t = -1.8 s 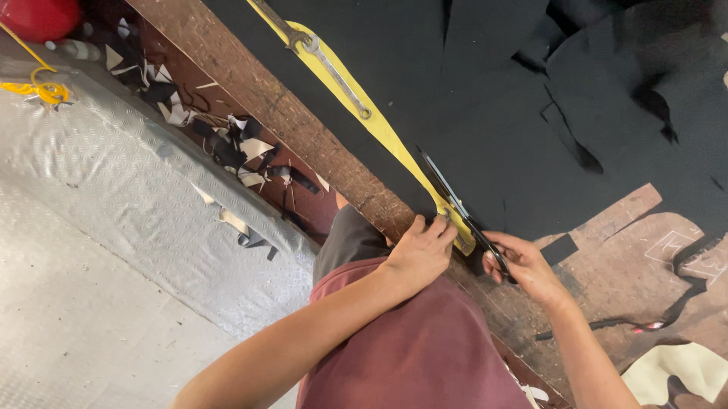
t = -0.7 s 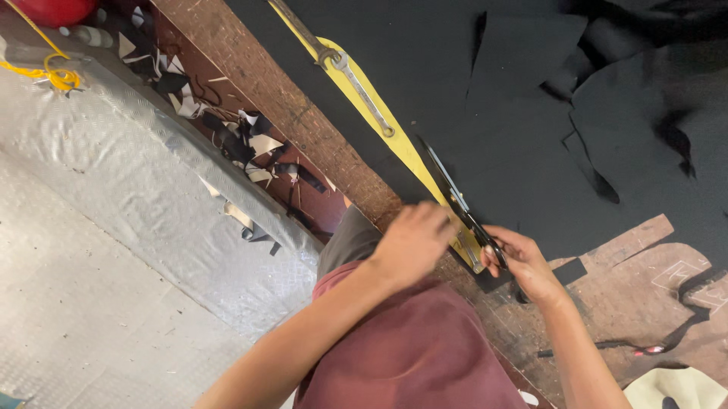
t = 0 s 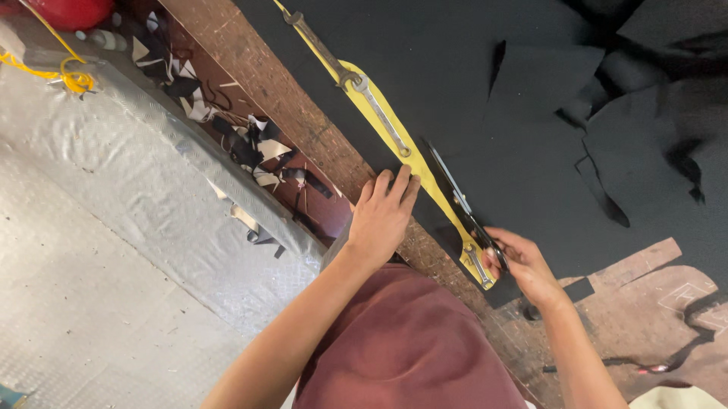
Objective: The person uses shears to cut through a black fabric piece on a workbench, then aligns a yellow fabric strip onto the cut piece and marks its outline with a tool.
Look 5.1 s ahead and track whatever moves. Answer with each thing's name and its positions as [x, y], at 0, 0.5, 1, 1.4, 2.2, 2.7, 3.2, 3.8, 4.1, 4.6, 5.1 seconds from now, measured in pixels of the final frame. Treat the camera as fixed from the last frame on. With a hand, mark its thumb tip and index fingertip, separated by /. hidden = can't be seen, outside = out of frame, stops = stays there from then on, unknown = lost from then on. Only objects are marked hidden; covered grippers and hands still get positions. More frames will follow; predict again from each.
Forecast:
black-handled shears: [464, 206] [456, 190] [452, 176] [444, 160] [447, 135] [448, 128] [446, 115] [440, 106] [436, 108] [427, 112] [401, 122]
left hand: [403, 210]/[413, 175] [404, 209]/[413, 174] [406, 207]/[415, 174] [406, 207]/[414, 173] [409, 206]/[416, 175] [373, 158]/[378, 129] [337, 108]/[306, 55] [336, 112]/[313, 49] [339, 113]/[297, 51] stops
right hand: [489, 252]/[477, 232] [483, 240]/[473, 218] [479, 225]/[466, 207] [471, 207]/[459, 191] [480, 176]/[468, 163] [484, 162]/[472, 150] [498, 140]/[476, 127] [497, 127]/[471, 113] [491, 130]/[467, 116] [475, 136]/[457, 124] [439, 161]/[424, 146]

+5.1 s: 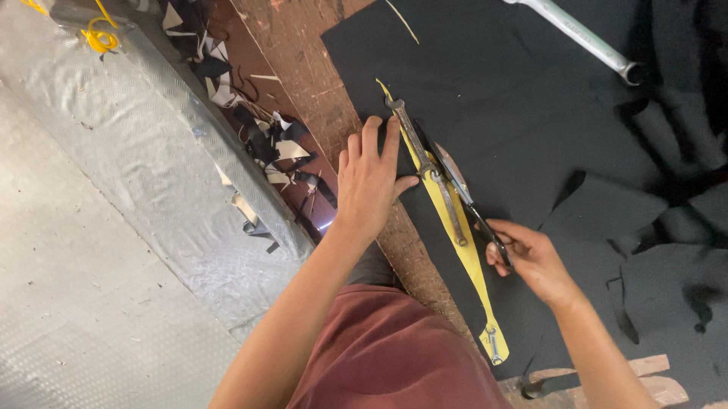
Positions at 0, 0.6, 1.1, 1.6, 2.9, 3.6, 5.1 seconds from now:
black-handled shears: [463, 193] [448, 190] [446, 191] [441, 178] [506, 117] [564, 260] [576, 308]
dark rusty open-end wrench: [413, 139] [413, 139] [413, 139] [413, 139] [413, 139] [420, 148] [606, 152]
medium silver combination wrench: [449, 208] [449, 208] [449, 208] [449, 208] [449, 208] [449, 208] [522, 368]
left hand: [412, 184]/[392, 118] [410, 185]/[390, 120] [399, 172]/[378, 95] [396, 172]/[377, 92] [396, 163]/[361, 82] [402, 171]/[425, 162] [454, 296]/[471, 299]
right hand: [494, 248]/[480, 225] [468, 238]/[461, 217] [470, 244]/[460, 220] [460, 229]/[451, 210] [510, 191]/[498, 173] [535, 304]/[562, 289] [493, 362]/[503, 363]

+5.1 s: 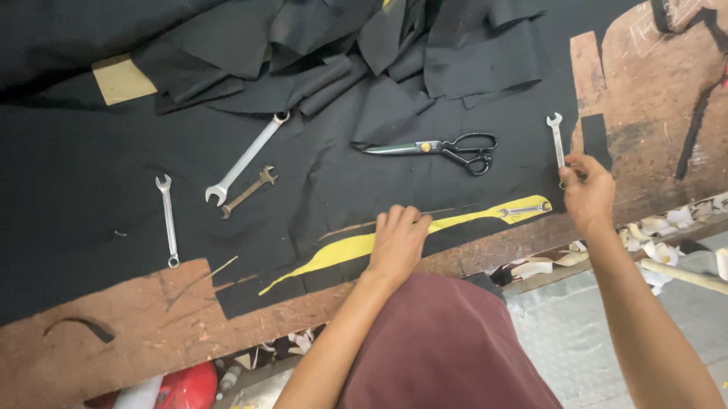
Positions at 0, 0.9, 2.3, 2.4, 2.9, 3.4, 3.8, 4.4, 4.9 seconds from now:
yellow fabric strip: [366, 244] [404, 197] [374, 104] stops
medium silver combination wrench: [559, 150] [576, 132] stops
small silver wrench: [524, 210] [527, 204] [621, 129] stops
long black fabric strip: [358, 268] [358, 268] [402, 223] [398, 228] [394, 234] [382, 245] [382, 236] [384, 211] [401, 201]
red and white marking tool: hidden hidden hidden hidden hidden [709, 58] [709, 58] [698, 6] [668, 100]
left hand: [419, 234]/[427, 218] [438, 189]/[444, 184] [282, 262]/[246, 258] [281, 267]/[244, 263] [279, 274]/[238, 272] [303, 262]/[264, 254] [438, 212]/[430, 192] [461, 177]/[456, 162] [517, 154]/[538, 140]
right hand: [561, 171]/[567, 159] [526, 216]/[516, 204] [519, 229]/[503, 208] [517, 232]/[501, 212] [539, 219]/[535, 194] [572, 191]/[575, 178] [603, 122]/[610, 110] [683, 25]/[686, 21] [644, 117]/[623, 123]

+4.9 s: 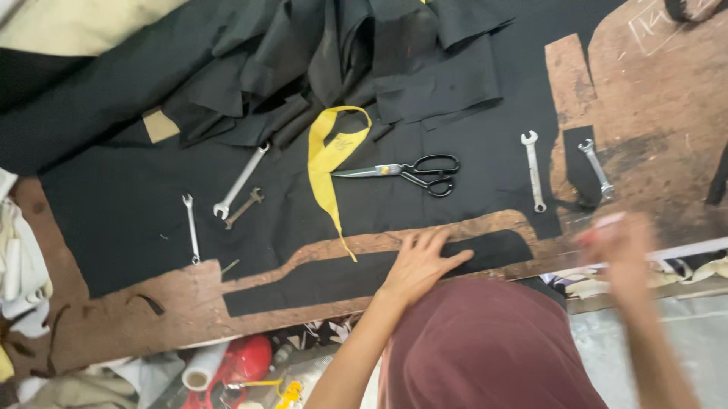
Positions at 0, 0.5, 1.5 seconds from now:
red and white marking tool: [599, 228] [482, 270] [435, 310]
left hand: [441, 263]/[467, 249] [445, 258]/[477, 239] [404, 287]/[443, 268]
right hand: [614, 228]/[600, 228] [484, 264]/[483, 250] [440, 297]/[442, 284]

